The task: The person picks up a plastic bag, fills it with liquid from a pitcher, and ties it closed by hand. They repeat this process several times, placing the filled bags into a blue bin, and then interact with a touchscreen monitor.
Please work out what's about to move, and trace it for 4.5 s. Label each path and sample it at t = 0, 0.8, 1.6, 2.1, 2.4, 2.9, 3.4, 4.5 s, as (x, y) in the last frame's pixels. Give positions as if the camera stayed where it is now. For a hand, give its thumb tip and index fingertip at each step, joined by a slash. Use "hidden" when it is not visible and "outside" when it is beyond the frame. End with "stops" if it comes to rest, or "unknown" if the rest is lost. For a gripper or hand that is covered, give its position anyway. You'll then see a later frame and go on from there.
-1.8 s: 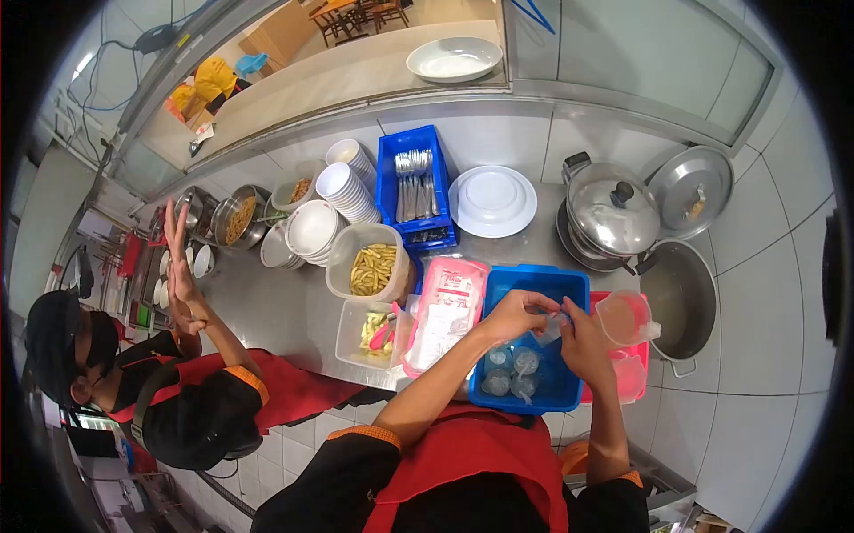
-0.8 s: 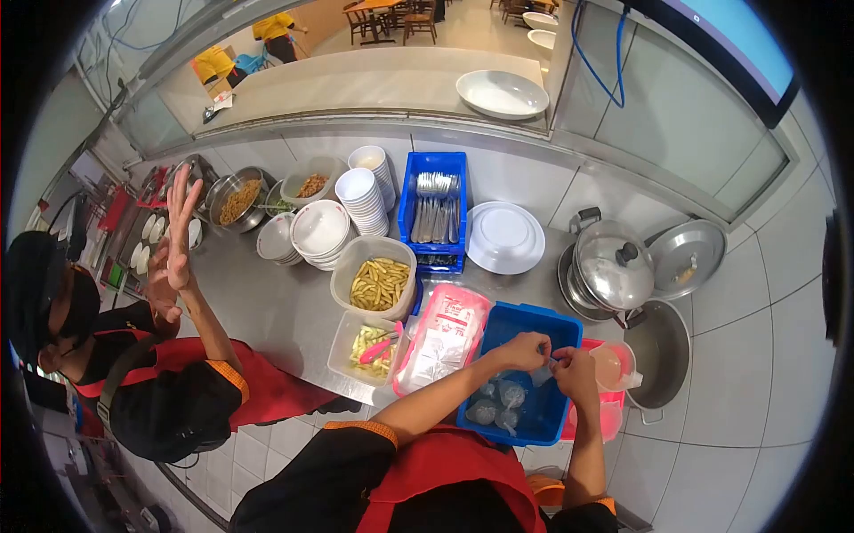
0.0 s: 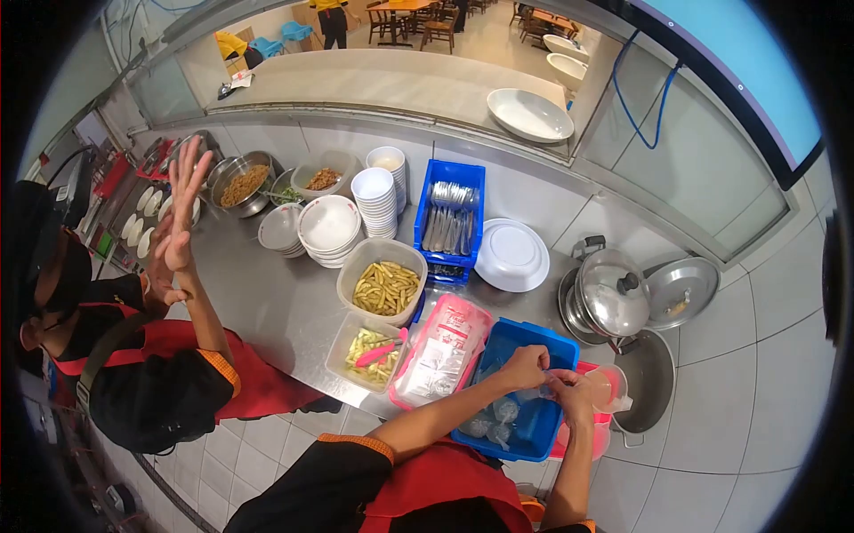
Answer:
small clear plastic bag of liquid: (540, 390) (550, 396) hidden hidden (569, 409) (566, 400) (570, 382) (542, 283)
left hand: (548, 377)/(542, 369) (549, 386)/(545, 382) (552, 399)/(552, 392) (563, 410)/(561, 407) (569, 395)/(569, 394) (566, 379)/(567, 376) (597, 366)/(597, 357) (572, 256)/(564, 241)
right hand: (549, 378)/(547, 374) (562, 388)/(557, 394) (568, 402)/(566, 405) (580, 413)/(580, 413) (574, 409)/(574, 408) (575, 401)/(573, 393) (596, 371)/(597, 365) (637, 232)/(631, 224)

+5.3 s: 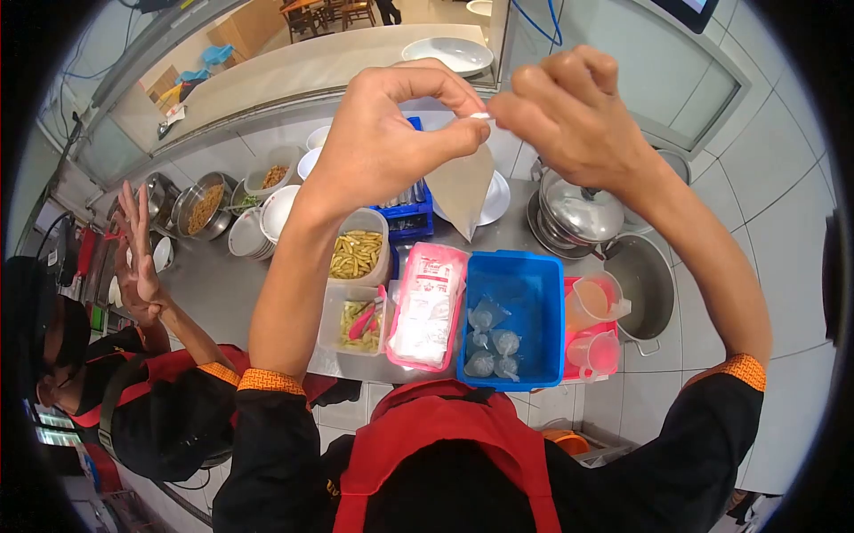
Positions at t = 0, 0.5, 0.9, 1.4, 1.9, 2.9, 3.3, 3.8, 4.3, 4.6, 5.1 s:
small clear plastic bag of liquid: (462, 184) (436, 184) (446, 208) (409, 288) (419, 348) (402, 348) (387, 332) (396, 320) (409, 306) (406, 322) (413, 306)
left hand: (472, 130)/(465, 126) (442, 131)/(448, 133) (453, 172)/(454, 160) (390, 255)/(404, 233) (417, 344)/(411, 312) (416, 348)/(408, 347) (402, 345)/(404, 345) (404, 337)/(407, 330) (411, 324)/(409, 310) (420, 315)/(416, 304) (425, 320)/(426, 319)
right hand: (506, 118)/(490, 101) (497, 159)/(493, 139) (478, 192)/(481, 175) (486, 243)/(457, 234) (443, 325)/(428, 310) (417, 348)/(415, 342) (413, 335)/(409, 320) (414, 350)/(401, 321) (415, 326)/(429, 323) (420, 321)/(431, 320) (426, 322)/(427, 315)

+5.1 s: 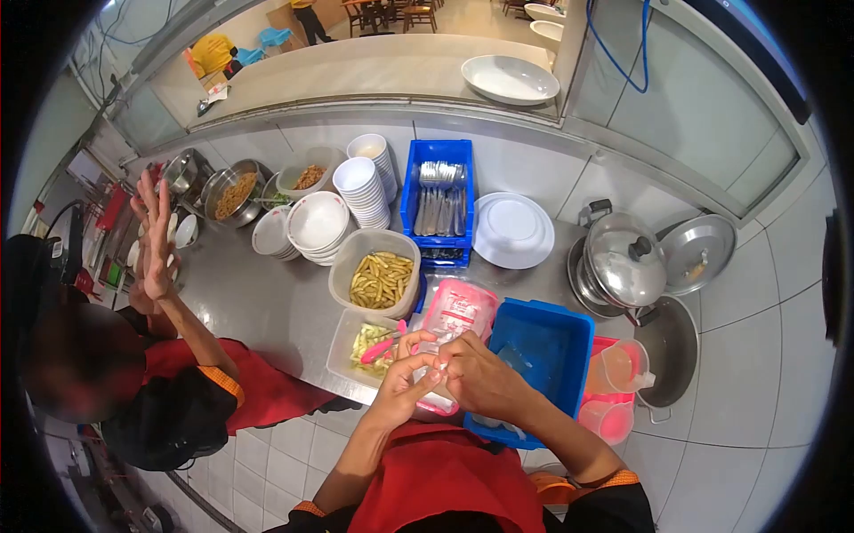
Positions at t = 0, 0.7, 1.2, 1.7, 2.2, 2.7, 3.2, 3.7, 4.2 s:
small clear plastic bag of liquid: (432, 357) (453, 359) (451, 392) (459, 407) (447, 411) (436, 421) (454, 417) (454, 391) (463, 399)
left hand: (443, 375)/(444, 372) (456, 383)/(459, 373) (463, 388)/(457, 383) (451, 397)/(445, 400) (449, 397)/(438, 394) (441, 410)/(429, 400) (449, 415)/(450, 409) (459, 395)/(451, 398) (466, 410)/(449, 410)
right hand: (443, 377)/(446, 371) (471, 383)/(469, 362) (471, 390)/(478, 381) (466, 383)/(469, 382) (445, 396)/(440, 371) (457, 415)/(457, 403) (460, 403)/(461, 408) (469, 399)/(472, 402) (481, 382)/(476, 393)

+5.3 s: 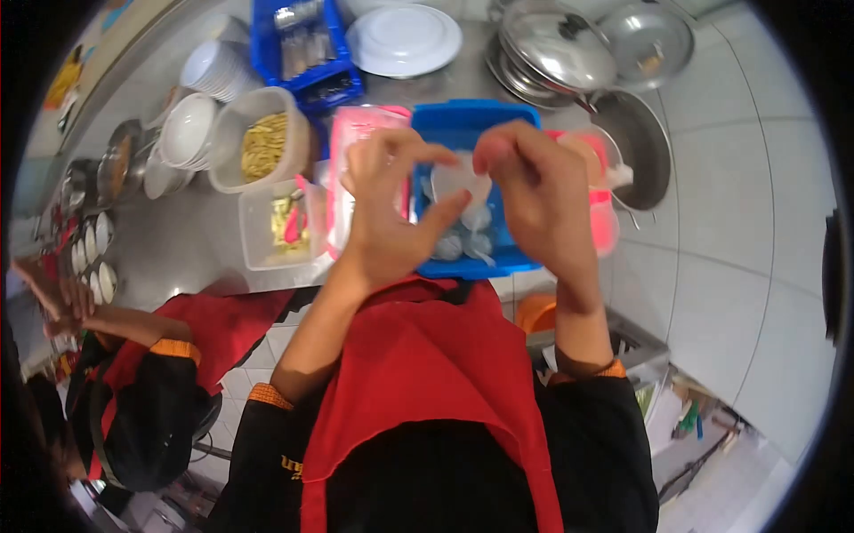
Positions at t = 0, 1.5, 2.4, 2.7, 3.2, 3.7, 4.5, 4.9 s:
small clear plastic bag of liquid: (459, 184) (500, 184) (510, 210) stops
left hand: (459, 201)/(444, 165) (511, 169)/(504, 168) (525, 227)/(523, 225) (521, 226)/(519, 221) (423, 191)/(430, 186) (426, 197)/(429, 186) (437, 217)/(443, 212) (438, 208)/(439, 204)
right hand: (489, 148)/(488, 158) (514, 253)/(512, 250) (521, 249)/(518, 245) (553, 214)/(550, 209) (523, 210)/(524, 189) (521, 204)/(526, 181) (475, 240)/(474, 228) (451, 227)/(456, 221)

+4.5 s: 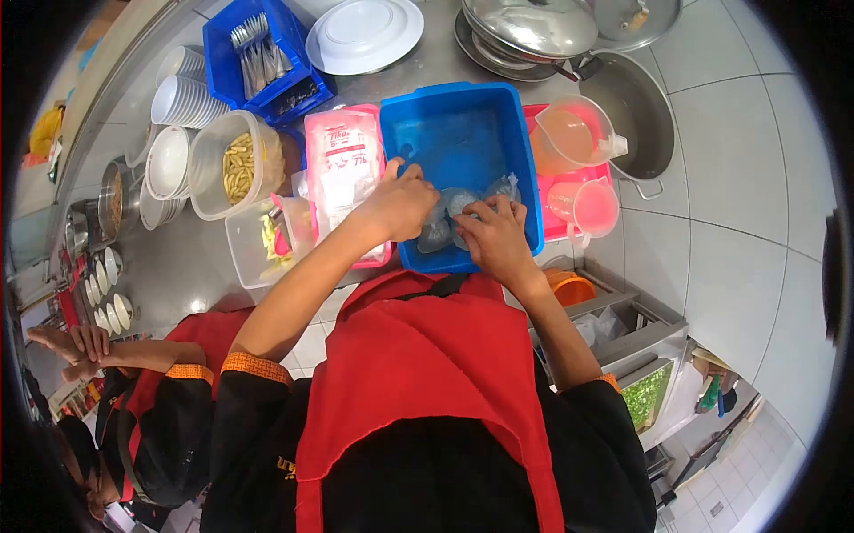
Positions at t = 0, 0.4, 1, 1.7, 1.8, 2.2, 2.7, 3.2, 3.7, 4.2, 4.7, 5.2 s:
empty clear plastic bag: hidden hidden hidden hidden hidden hidden (349, 220) (314, 192) (330, 194) (332, 185) (337, 176) (330, 176)
left hand: (418, 214)/(425, 207) (418, 205)/(419, 200) (425, 227)/(422, 224) (433, 228)/(420, 216) (431, 232)/(420, 220) (420, 285)/(388, 290) (365, 260)/(359, 249) (327, 226)/(305, 210) (328, 222)/(328, 225) (331, 205)/(304, 203) (319, 201)/(288, 191) (291, 202)/(270, 194)
right hand: (460, 234)/(458, 222) (434, 222)/(439, 216) (444, 265)/(445, 256) (502, 186)/(497, 174) (497, 181)/(493, 167) (353, 189)/(342, 175) (359, 214)/(354, 199) (337, 202)/(353, 207) (342, 203)/(353, 203) (352, 194)/(354, 169) (376, 175)/(376, 170) (385, 165)/(384, 170)

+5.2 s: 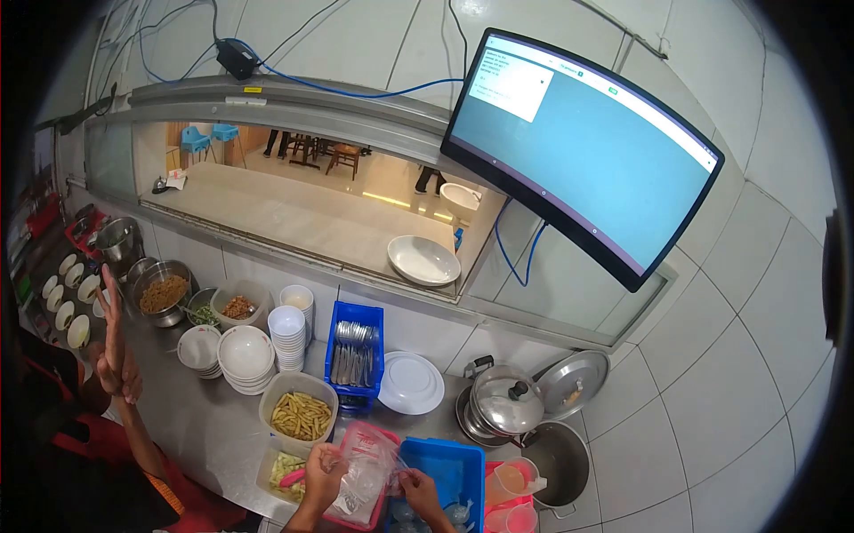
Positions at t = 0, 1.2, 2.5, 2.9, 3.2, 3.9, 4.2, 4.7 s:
empty clear plastic bag: (370, 464) (353, 458) (363, 456) (365, 455) (364, 462) stops
left hand: (347, 465)/(337, 452) (321, 448)/(301, 428) (365, 472)/(355, 479) (363, 475)/(363, 469) (369, 476)/(364, 476) (382, 490)/(359, 494) (382, 483)/(374, 484) (369, 476)/(366, 471)
right hand: (400, 473)/(395, 475) (387, 472)/(391, 467) (389, 436)/(403, 394) (394, 455)/(391, 411) (373, 491)/(376, 463) (372, 488)/(369, 469) (381, 474)/(380, 463) (370, 478)/(379, 461)

